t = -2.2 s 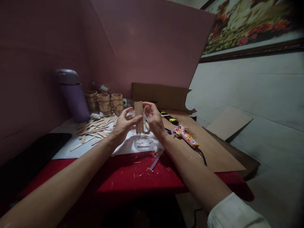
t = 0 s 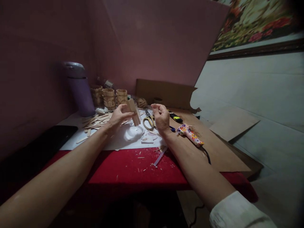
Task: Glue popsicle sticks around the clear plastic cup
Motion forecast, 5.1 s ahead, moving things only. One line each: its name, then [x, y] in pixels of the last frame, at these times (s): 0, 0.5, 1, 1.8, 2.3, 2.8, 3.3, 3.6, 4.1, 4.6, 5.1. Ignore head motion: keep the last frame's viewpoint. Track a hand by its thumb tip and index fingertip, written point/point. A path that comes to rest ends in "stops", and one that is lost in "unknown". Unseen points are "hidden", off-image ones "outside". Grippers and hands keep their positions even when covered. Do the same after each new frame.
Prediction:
clear plastic cup with popsicle sticks glued on: [133, 113] [135, 120] [136, 120] [136, 120] [136, 121] [136, 121] [136, 120] [136, 120] [137, 119] [138, 119] [137, 115]
left hand: [139, 114]/[132, 107] [141, 120]/[134, 106] [141, 122]/[137, 110] [141, 124]/[136, 110] [140, 124]/[136, 111] [140, 124]/[137, 110] [141, 123]/[138, 111] [141, 123]/[138, 111] [143, 122]/[139, 109] [144, 122]/[140, 109] [143, 114]/[138, 107]

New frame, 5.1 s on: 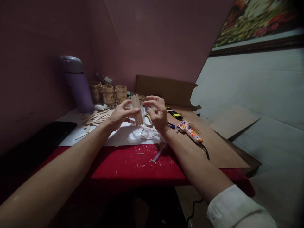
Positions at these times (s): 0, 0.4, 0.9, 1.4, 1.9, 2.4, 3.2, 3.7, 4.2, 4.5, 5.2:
clear plastic cup with popsicle sticks glued on: [136, 111] [136, 111] [133, 108] [133, 115] [135, 118] [136, 118] [135, 118] [136, 118] [136, 118] [135, 118] [135, 114]
left hand: [142, 110]/[137, 104] [142, 110]/[136, 107] [138, 105]/[132, 102] [140, 116]/[134, 106] [141, 117]/[137, 102] [143, 116]/[138, 107] [143, 122]/[137, 107] [143, 123]/[136, 107] [143, 123]/[136, 107] [141, 123]/[136, 107] [142, 117]/[134, 104]
right hand: [147, 106]/[142, 106] [145, 110]/[139, 109] [145, 107]/[141, 106] [149, 104]/[146, 105] [149, 102]/[146, 106] [147, 102]/[144, 108] [137, 106]/[137, 108] [139, 107]/[138, 108] [139, 107]/[138, 109] [139, 107]/[139, 108] [143, 103]/[139, 103]

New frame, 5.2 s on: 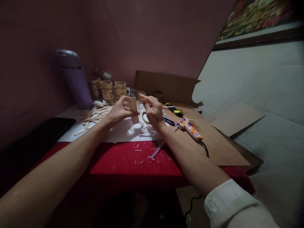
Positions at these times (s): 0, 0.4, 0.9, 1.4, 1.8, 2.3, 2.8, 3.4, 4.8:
clear plastic cup with popsicle sticks glued on: [133, 111] [126, 99] [127, 105] [128, 106] [129, 104] [128, 103] [130, 101] [131, 103] [131, 105]
left hand: [140, 114]/[132, 101] [129, 93]/[127, 96] [132, 95]/[131, 101] [136, 98]/[133, 103] [135, 97]/[132, 102] [136, 97]/[129, 101] [136, 98]/[128, 96] [134, 96]/[129, 95] [134, 99]/[130, 100]
right hand: [141, 99]/[137, 99] [133, 107]/[133, 100] [134, 108]/[131, 103] [137, 107]/[134, 110] [136, 109]/[133, 108] [133, 110]/[132, 110] [139, 105]/[139, 101] [129, 111]/[134, 103] [129, 113]/[135, 105]

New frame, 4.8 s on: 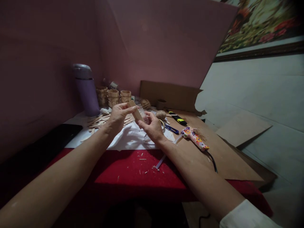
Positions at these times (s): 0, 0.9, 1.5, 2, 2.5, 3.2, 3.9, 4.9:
left hand: [140, 107]/[136, 108] [137, 106]/[135, 107] [139, 106]/[136, 107] [143, 110]/[140, 106] [143, 107]/[139, 107] [143, 106]/[140, 111] [143, 107]/[141, 113] [142, 106]/[141, 109]
right hand: [134, 120]/[141, 113] [133, 119]/[139, 115] [133, 120]/[136, 118] [136, 118]/[139, 110] [140, 113]/[142, 111] [141, 112]/[137, 112] [137, 118]/[141, 109] [143, 114]/[146, 107]

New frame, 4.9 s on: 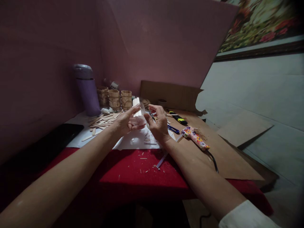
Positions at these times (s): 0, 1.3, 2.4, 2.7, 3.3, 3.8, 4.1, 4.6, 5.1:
clear plastic cup with popsicle sticks glued on: [138, 114] [141, 118] [138, 111] [140, 120] [140, 120] [139, 122] stops
left hand: [142, 105]/[142, 109] [139, 105]/[147, 112] [146, 115]/[135, 107] [145, 125]/[137, 114] [148, 123]/[136, 107] [139, 122]/[135, 106] [128, 109]/[124, 103] [126, 122]/[127, 125] [122, 115]/[123, 118]
right hand: [143, 113]/[146, 106] [142, 116]/[141, 108] [154, 105]/[150, 106] [154, 105]/[150, 108] [160, 104]/[152, 109] [162, 104]/[154, 110] [160, 105]/[152, 111] [156, 108]/[149, 113] [155, 109]/[149, 115]

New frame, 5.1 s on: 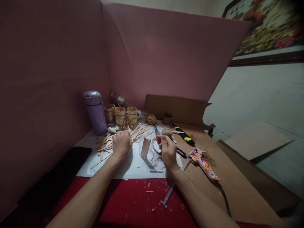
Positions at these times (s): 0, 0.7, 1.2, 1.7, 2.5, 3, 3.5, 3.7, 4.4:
clear plastic cup with popsicle sticks glued on: [146, 148] [146, 148] [146, 148] [147, 146] [151, 145] [151, 145] [151, 146] [151, 146] [148, 141]
left hand: [129, 135]/[130, 137] [126, 134]/[129, 133] [134, 133]/[134, 134] [153, 147]/[146, 133] [157, 147]/[151, 139] [158, 147]/[151, 139] [157, 147]/[154, 139] [158, 147]/[154, 140] [152, 137]/[153, 137]
right hand: [163, 135]/[156, 138] [161, 135]/[156, 139] [161, 134]/[156, 138] [161, 135]/[155, 138] [161, 136]/[157, 140] [159, 137]/[156, 137] [159, 139]/[154, 133] [159, 138]/[154, 133] [142, 152]/[148, 130]

